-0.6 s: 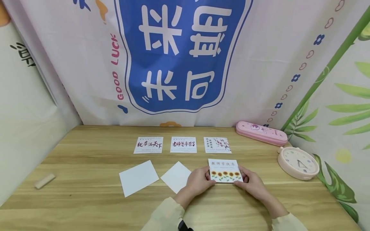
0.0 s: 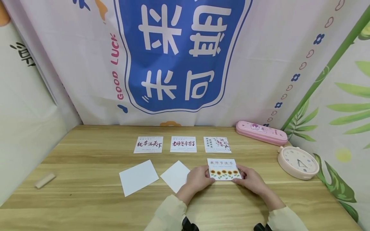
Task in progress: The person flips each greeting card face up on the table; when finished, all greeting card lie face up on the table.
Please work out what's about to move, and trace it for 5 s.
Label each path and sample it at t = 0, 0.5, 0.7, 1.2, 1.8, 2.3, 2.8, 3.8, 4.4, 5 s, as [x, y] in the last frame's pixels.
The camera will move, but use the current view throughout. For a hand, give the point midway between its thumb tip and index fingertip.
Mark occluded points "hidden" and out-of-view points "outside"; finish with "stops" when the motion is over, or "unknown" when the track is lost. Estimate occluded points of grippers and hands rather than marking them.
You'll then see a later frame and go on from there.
left hand: [207, 177] [207, 177] [206, 178] [202, 164] [174, 158] [166, 169] [168, 176] [165, 176] [164, 169] [163, 164]
right hand: [229, 171] [229, 171] [229, 171] [223, 162] [199, 161] [185, 175] [187, 176] [186, 179] [188, 175] [189, 173]

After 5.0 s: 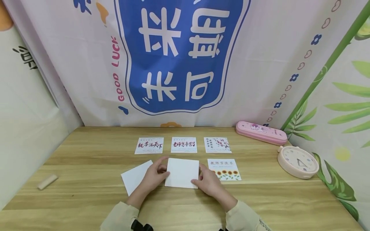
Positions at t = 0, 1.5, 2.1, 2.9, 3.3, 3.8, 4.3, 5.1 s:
peach-colored greeting card: [182, 173] [184, 163] [185, 165] [184, 170] stops
left hand: [164, 164] [164, 161] [166, 168] [169, 175] [169, 176] [168, 175] [157, 161] [120, 176]
right hand: [189, 173] [194, 161] [192, 165] [190, 170] [190, 171] [190, 170] [179, 162] [146, 182]

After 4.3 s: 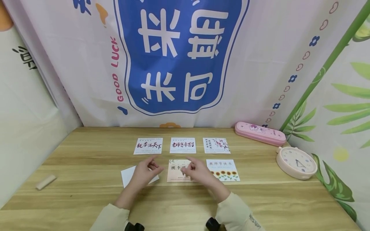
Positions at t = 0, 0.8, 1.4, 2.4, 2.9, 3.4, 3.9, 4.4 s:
left hand: [156, 162] [118, 176] [117, 174] [119, 172] [115, 166] [120, 167] [123, 173] [127, 175]
right hand: [178, 162] [145, 182] [147, 184] [147, 182] [145, 171] [152, 167] [147, 174] [145, 177]

